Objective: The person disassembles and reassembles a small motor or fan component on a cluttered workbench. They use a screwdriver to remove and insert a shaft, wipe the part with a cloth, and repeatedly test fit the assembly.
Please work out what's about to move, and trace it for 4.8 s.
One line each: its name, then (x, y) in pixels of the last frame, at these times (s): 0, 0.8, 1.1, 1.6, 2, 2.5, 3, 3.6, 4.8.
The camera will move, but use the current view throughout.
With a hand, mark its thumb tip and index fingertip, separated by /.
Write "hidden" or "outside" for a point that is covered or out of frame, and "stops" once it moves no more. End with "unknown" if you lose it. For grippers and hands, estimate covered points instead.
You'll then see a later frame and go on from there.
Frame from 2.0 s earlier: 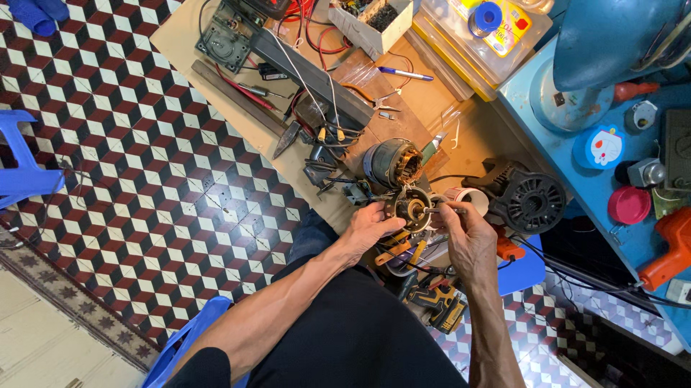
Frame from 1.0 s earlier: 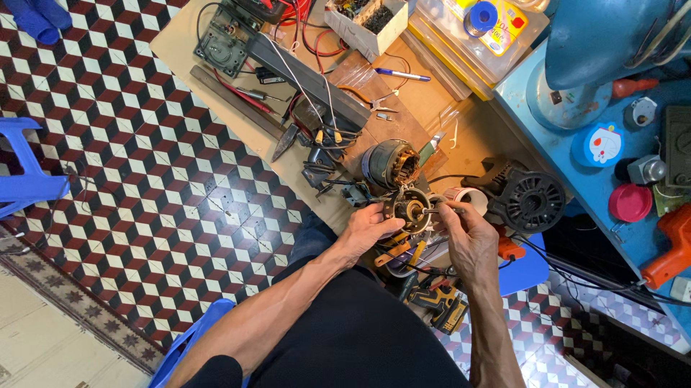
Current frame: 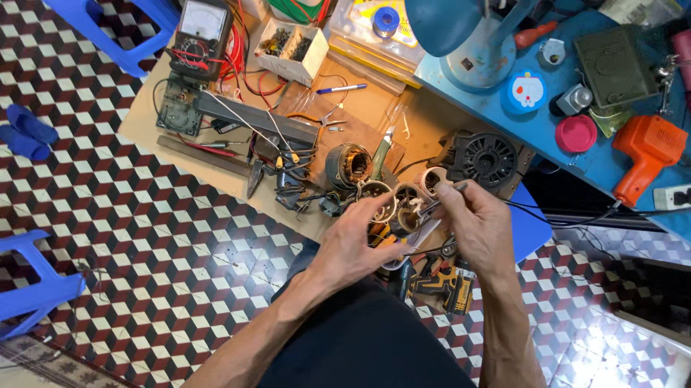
motor rotor with steel shaft: (453, 194) (435, 242) (433, 218) (421, 207) (400, 189) (386, 197) (372, 204) (363, 205) (375, 194)
left hand: (398, 251)/(384, 199) (416, 224)/(424, 226) (363, 234)/(362, 229) (372, 217)/(367, 209) (369, 219)/(364, 213) (366, 215)/(373, 210) (356, 212)/(370, 214) (356, 214)/(371, 204) (373, 226)/(361, 207)
right hand: (444, 188)/(437, 199) (420, 241)/(436, 222) (420, 221)/(435, 206) (408, 214)/(418, 198) (391, 200)/(395, 181) (383, 206)/(384, 190) (396, 189)/(395, 190) (372, 221)/(386, 206) (391, 216)/(389, 208)

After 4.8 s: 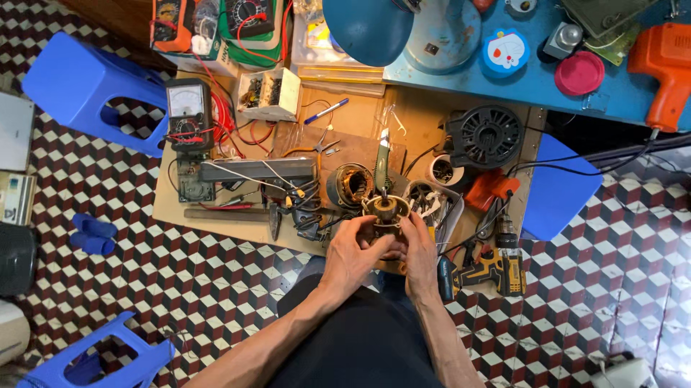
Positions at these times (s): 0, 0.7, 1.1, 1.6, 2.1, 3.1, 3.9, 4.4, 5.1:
round slotted metal motor end cover: (385, 213) (379, 224) (379, 230) (372, 230) (369, 226) (373, 225) (361, 221) stops
motor rotor with steel shaft: (384, 205) (391, 214) (395, 220) (382, 221) (380, 221) (383, 221) (390, 218) (396, 215) (397, 215)
left hand: (390, 239)/(375, 221) (378, 223)/(385, 232) (376, 224)/(383, 229) (368, 231)/(373, 237) (375, 238)/(373, 227) (353, 220)/(373, 236) (380, 240)/(358, 221) stops
right hand: (406, 222)/(405, 212) (414, 223)/(405, 233) (414, 227)/(413, 242) (385, 221)/(384, 220) (384, 219)/(381, 224) (387, 216)/(385, 225) (397, 214)/(386, 217) (402, 215)/(392, 216) (401, 210)/(399, 213)

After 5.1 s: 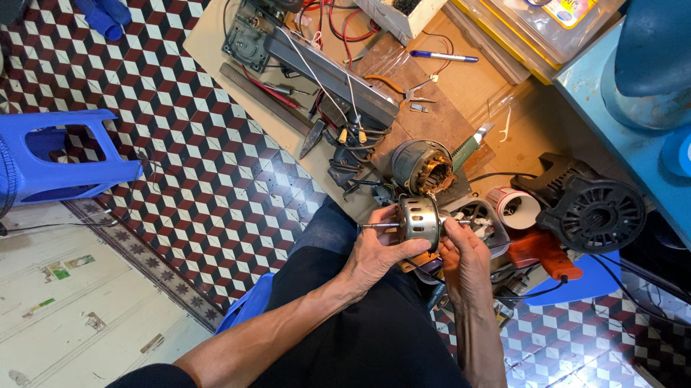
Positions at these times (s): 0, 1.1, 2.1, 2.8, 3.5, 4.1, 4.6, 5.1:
round slotted metal motor end cover: (419, 222) (418, 223) (418, 223) (410, 224) (421, 219) (435, 223) stops
motor rotor with steel shaft: (442, 223) (441, 223) (445, 221) (477, 215) (539, 264) (499, 248) (487, 203) (485, 142)
left hand: (421, 247)/(400, 208) (420, 247)/(400, 210) (421, 247)/(399, 210) (418, 248)/(399, 209) (407, 237)/(403, 211) (456, 210)/(465, 194) (478, 198)/(479, 185) (475, 128)/(481, 136)
right hand: (453, 224)/(443, 220) (453, 225)/(444, 224) (457, 220)/(448, 224) (494, 215)/(479, 212) (567, 273)/(550, 262) (518, 259)/(517, 235) (464, 199)/(537, 175) (524, 232)/(520, 222)

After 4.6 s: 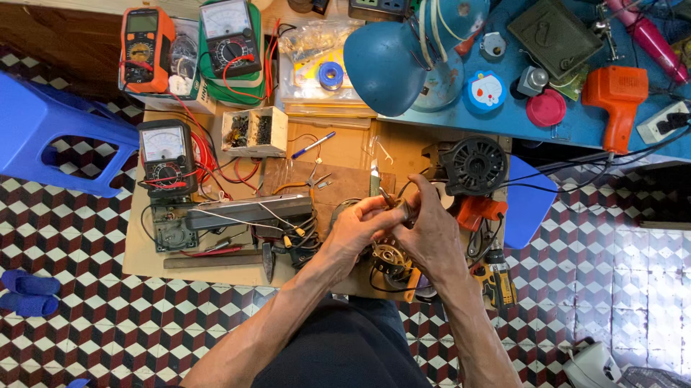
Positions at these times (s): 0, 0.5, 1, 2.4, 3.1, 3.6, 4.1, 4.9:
motor rotor with steel shaft: (404, 212) (370, 179) (314, 160) (274, 171) (221, 188) (223, 202) (258, 250) (283, 335)
left hand: (395, 215)/(393, 204) (357, 177)/(367, 177) (300, 158)/(306, 157) (254, 169)/(261, 168) (203, 189)/(217, 190) (208, 206)/(222, 205) (246, 248)/(259, 250) (268, 339)/(279, 331)
right hand: (389, 222)/(413, 175) (437, 213)/(434, 207) (470, 230)/(450, 225) (466, 302)/(471, 290) (418, 304)/(415, 292) (414, 301)/(411, 291) (434, 288)/(430, 281) (412, 302)/(416, 285)

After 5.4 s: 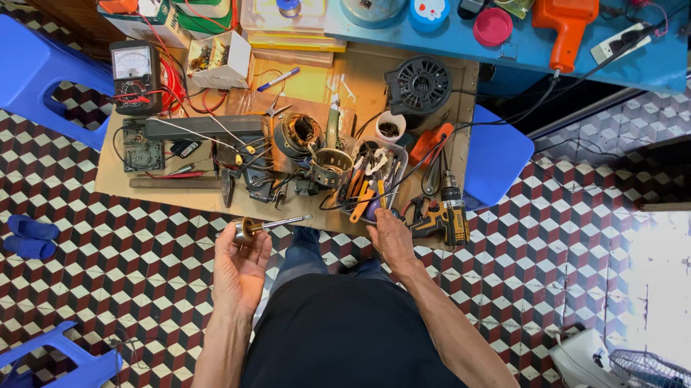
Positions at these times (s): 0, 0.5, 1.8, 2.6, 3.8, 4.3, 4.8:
motor rotor with steel shaft: (244, 230) (245, 230) (242, 236) (246, 201) (281, 179) (272, 153) (247, 109)
bent metal rod with loop handle: hidden hidden hidden hidden (404, 234) (428, 203) (362, 152)
left hand: (228, 227)/(244, 227) (228, 229)/(242, 228) (227, 233)/(241, 234) (228, 197)/(242, 202) (268, 173)/(282, 178) (258, 147)/(270, 154) (235, 93)/(249, 104)
right hand: (365, 223)/(374, 207) (369, 216)/(374, 199) (378, 210)/(374, 196) (391, 184)/(387, 175) (421, 242)/(420, 243) (424, 193)/(407, 197) (365, 151)/(358, 146)

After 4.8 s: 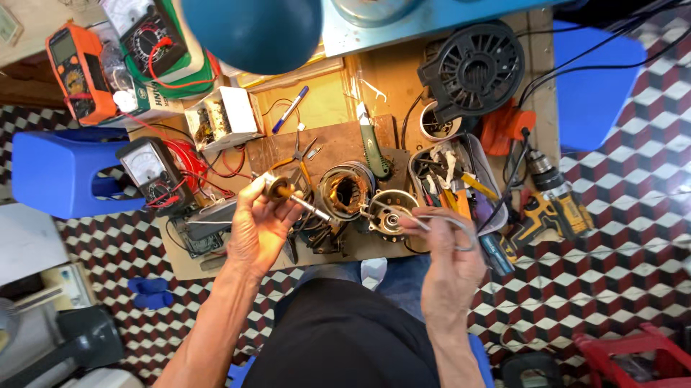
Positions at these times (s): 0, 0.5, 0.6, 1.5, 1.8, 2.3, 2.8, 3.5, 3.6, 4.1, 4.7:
motor rotor with steel shaft: (276, 189) (274, 202) (274, 202) stops
bent metal rod with loop handle: (434, 222) (376, 199) (375, 198) (376, 199) (376, 200) (377, 200) (377, 200) (377, 200) (377, 200) (380, 201) (383, 199)
left hand: (257, 180)/(276, 180) (254, 196)/(272, 194) (256, 196)/(275, 196) (259, 194)/(279, 195) stops
right hand: (439, 221)/(427, 214) (372, 200)/(373, 191) (369, 197)/(370, 190) (371, 199)/(369, 191) (373, 201)/(370, 194) (374, 201)/(371, 195) (375, 200)/(371, 195) (374, 202)/(372, 193) (373, 202)/(371, 193) (377, 200)/(375, 194) (381, 193)/(376, 191)

